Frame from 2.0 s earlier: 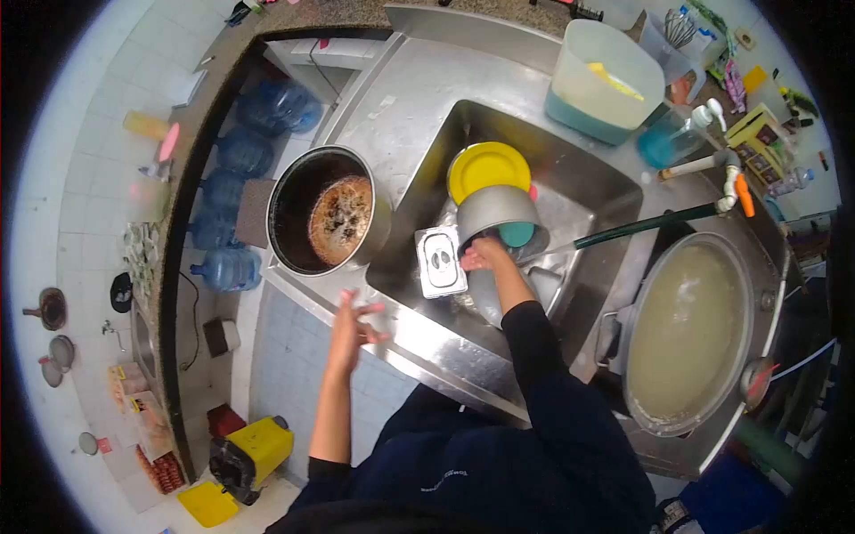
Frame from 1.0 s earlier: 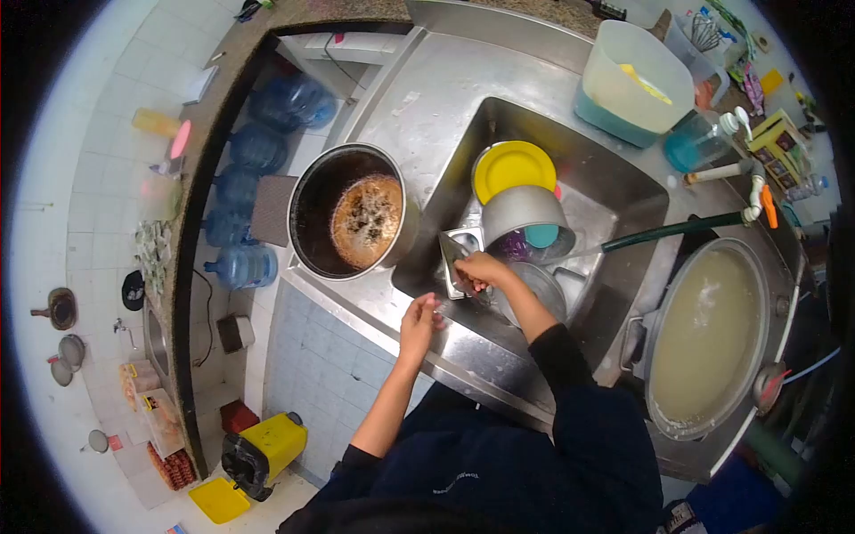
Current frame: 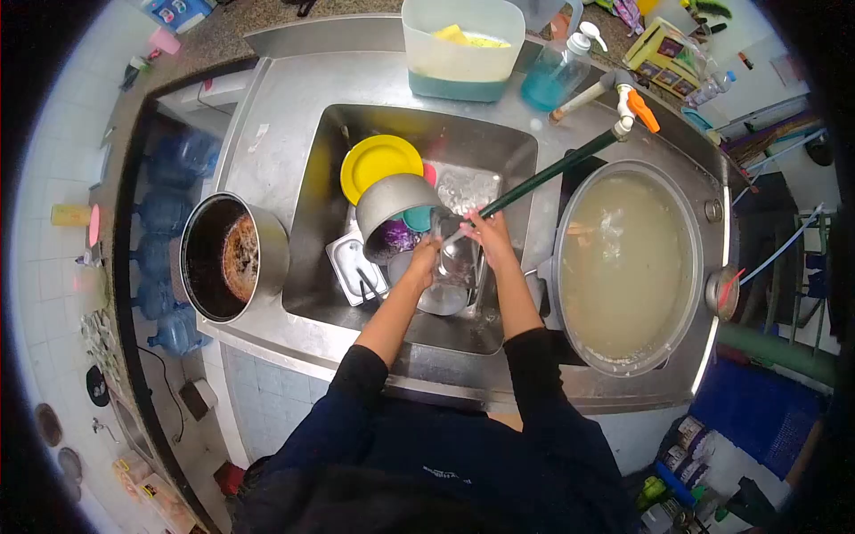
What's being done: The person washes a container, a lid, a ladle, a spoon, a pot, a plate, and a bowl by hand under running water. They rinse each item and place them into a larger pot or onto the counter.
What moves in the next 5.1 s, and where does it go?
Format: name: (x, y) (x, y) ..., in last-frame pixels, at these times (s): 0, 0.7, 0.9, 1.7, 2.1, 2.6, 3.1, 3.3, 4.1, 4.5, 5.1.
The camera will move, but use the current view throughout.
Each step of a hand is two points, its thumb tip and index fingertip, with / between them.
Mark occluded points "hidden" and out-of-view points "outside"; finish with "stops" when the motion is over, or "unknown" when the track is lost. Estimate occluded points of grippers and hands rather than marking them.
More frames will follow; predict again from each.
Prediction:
rectangular steel lid: (452, 247) (449, 253) (444, 259) (456, 247) (411, 263) (209, 267) (242, 267) (243, 254) stops
bunch of black spoons: (365, 280) (365, 280) (365, 280) (365, 280) (362, 280) (359, 280) (355, 280) (405, 276) (424, 254) (445, 243) (430, 267)
left hand: (442, 238)/(446, 234) (430, 253)/(427, 242) (429, 261)/(433, 257) (451, 235)/(473, 243) (392, 244)/(395, 243) (189, 269)/(187, 265) (229, 270)/(226, 280) (217, 235)/(214, 240) (436, 245)/(446, 253) (446, 229)/(453, 226) (438, 250)/(442, 258)
right hand: (473, 210)/(478, 208) (471, 227)/(479, 230) (470, 226)/(477, 230) (466, 232)/(474, 241) (459, 236)/(462, 240) (348, 284)/(353, 269) (361, 292)/(360, 291) (401, 283)/(399, 286) (458, 204)/(460, 199) (473, 227)/(472, 234) (462, 206)/(466, 220)

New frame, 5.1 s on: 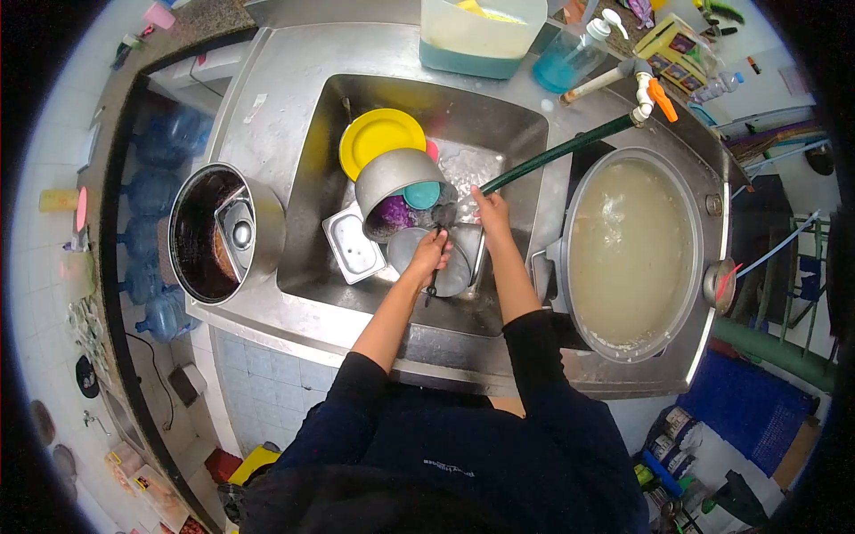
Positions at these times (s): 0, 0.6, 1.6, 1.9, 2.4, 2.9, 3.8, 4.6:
rectangular steel lid: (238, 232) (238, 232) (238, 232) (238, 232) (238, 232) (238, 232) (238, 232) (338, 235)
bunch of black spoons: (437, 247) (442, 249) (460, 235) (445, 234) (430, 226) (457, 249) (202, 224) (339, 214)
large pot with dark burnt interior: (224, 234) (224, 234) (224, 234) (224, 234) (224, 234) (224, 234) (224, 234) (331, 230)
left hand: (447, 229)/(450, 238) (446, 228)/(461, 229) (458, 214)/(467, 212) (439, 213)/(444, 207) (419, 210)/(424, 203) (449, 216)/(453, 216) (213, 229)/(209, 232) (338, 207)/(313, 166)
right hand: (473, 185)/(476, 200) (480, 194)/(481, 203) (481, 210)/(482, 219) (467, 224)/(464, 230) (485, 191)/(485, 193) (484, 204)/(489, 207) (482, 188)/(488, 192) (478, 186)/(483, 190)

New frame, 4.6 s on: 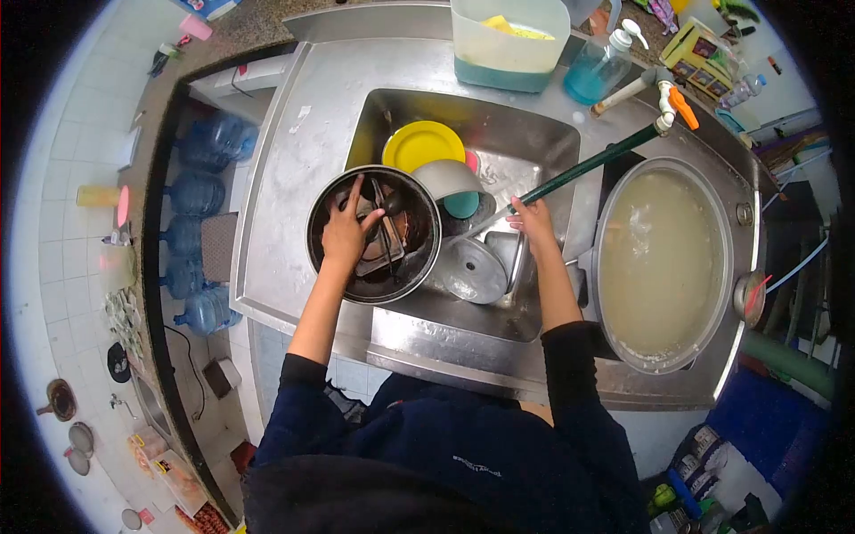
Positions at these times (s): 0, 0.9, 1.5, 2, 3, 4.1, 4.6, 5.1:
rectangular steel lid: (381, 240) (304, 243) (267, 245) stops
large pot with dark burnt interior: (374, 235) (261, 243) stops
rectangular steel container: (395, 251) (395, 251) (394, 244) (434, 271) (480, 233) (478, 243) stops
left hand: (381, 214)/(358, 176) (290, 205)/(275, 200) (416, 279)/(411, 270) (419, 250)/(417, 255) (434, 235)/(452, 236) (445, 217)/(456, 227) (478, 273)/(483, 261) (481, 272)/(484, 266)
right hand: (514, 197)/(519, 200) (517, 196)/(518, 198) (513, 206)/(509, 209) (508, 199)/(509, 210) (506, 204)/(506, 213) (507, 202)/(512, 213) (500, 197)/(505, 211) (506, 214)/(511, 228)

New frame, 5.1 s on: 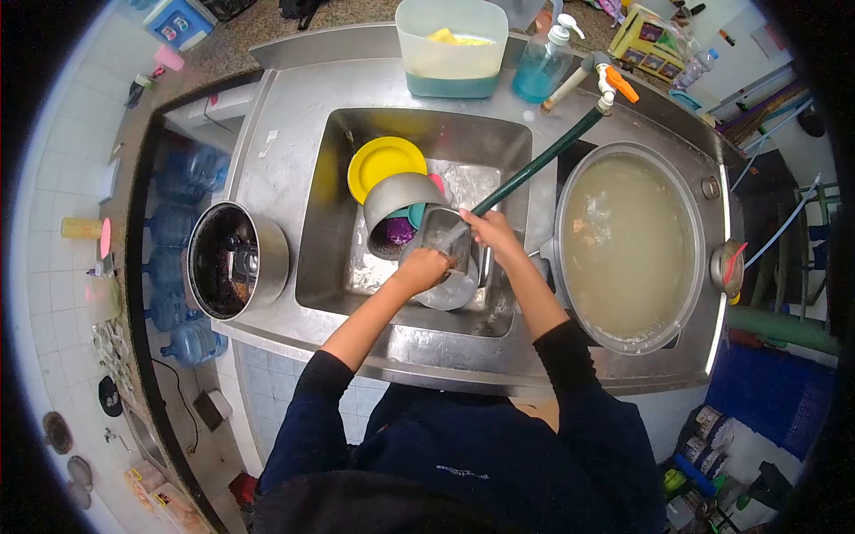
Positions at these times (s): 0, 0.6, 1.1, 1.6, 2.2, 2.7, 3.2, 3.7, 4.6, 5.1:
rectangular steel container: (442, 240) (437, 234) (437, 265) (447, 253) (443, 267) (441, 252) (357, 233) (218, 258) (226, 272) (222, 274)
round aluminium lid: (446, 283) (446, 283) (446, 283) (446, 283) (446, 283) (446, 283) (446, 283) (436, 273) (434, 251) (437, 239)
left hand: (445, 272)/(447, 266) (446, 265)/(449, 260) (409, 245)/(408, 249) (406, 242)/(416, 249) (428, 249)/(428, 254) (443, 266)/(448, 259) (312, 267)/(326, 251) (208, 275)/(195, 279) (212, 294)/(203, 292) (406, 255)/(397, 242)
right hand: (462, 213)/(470, 226) (473, 224)/(479, 234) (475, 207)/(469, 212) (473, 214)/(474, 221) (474, 215)/(481, 230) (468, 210)/(474, 222) (469, 232)/(469, 232) (457, 257)/(462, 249) (468, 266)/(467, 260) (469, 249)/(470, 247)

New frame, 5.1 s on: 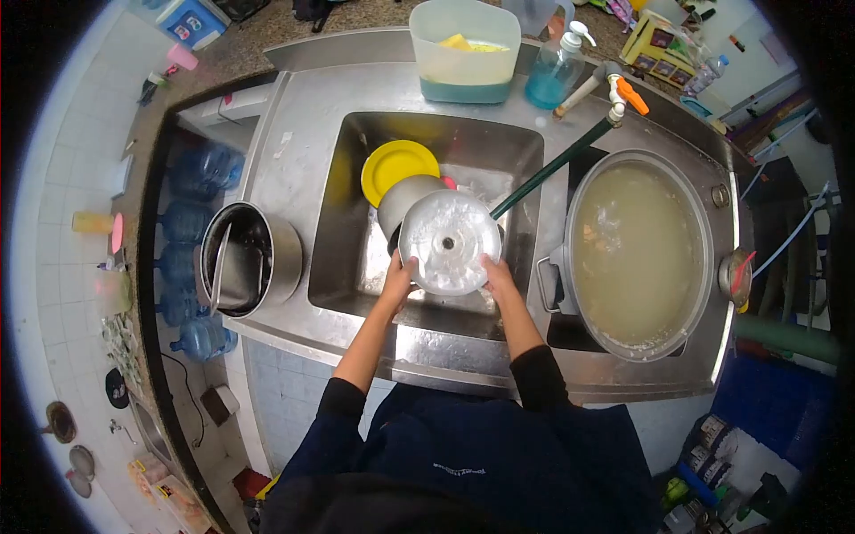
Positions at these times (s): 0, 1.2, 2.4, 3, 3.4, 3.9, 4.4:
round aluminium lid: (449, 243) (465, 268) (474, 268) (435, 243) (319, 237) (308, 115) (309, 102)
rectangular steel container: hidden hidden hidden (481, 251) (457, 249) (460, 238) (472, 242)
left hand: (418, 258)/(410, 245) (453, 266)/(460, 259) (445, 241)/(440, 232) (390, 283)/(396, 250) (302, 302)/(287, 272) (311, 151)/(304, 143) (293, 115)/(300, 131)
right hand: (481, 253)/(482, 251) (492, 217)/(501, 216) (484, 199)/(496, 195) (477, 260)/(494, 255) (476, 248)/(476, 249) (487, 237)/(476, 240) (466, 250)/(471, 248)

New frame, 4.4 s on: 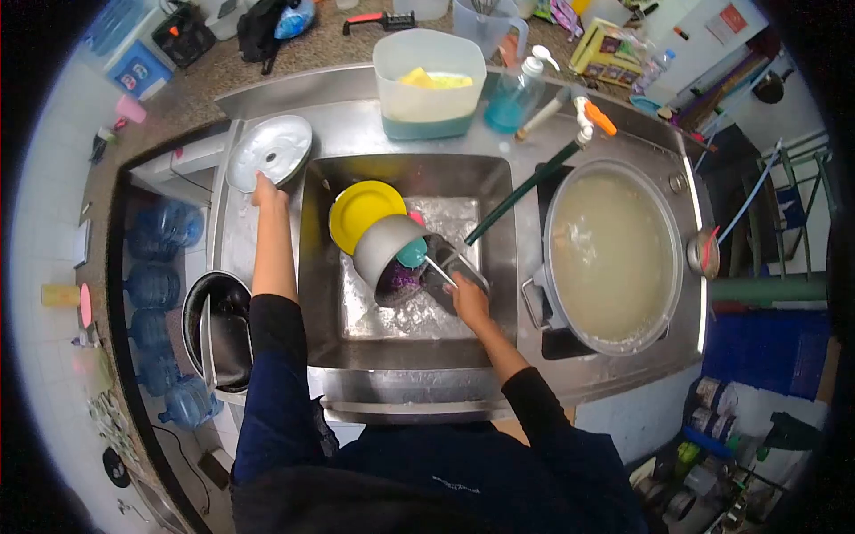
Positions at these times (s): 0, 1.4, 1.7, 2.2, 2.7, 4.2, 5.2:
rectangular steel container: (454, 276) (436, 282) (449, 298) (453, 296) (439, 294) (406, 285) (187, 315)
left hand: (255, 170)/(263, 184) (432, 301)/(439, 274) (432, 317)/(461, 299) (433, 303)/(436, 300) (405, 294)/(408, 283) (394, 333)/(387, 303) (239, 377)/(213, 385)
right hand: (451, 286)/(456, 283) (482, 250)/(493, 240) (473, 243)/(487, 234) (474, 248)/(489, 237) (473, 240)/(487, 231) (453, 254)/(432, 259) (168, 353)/(164, 324)

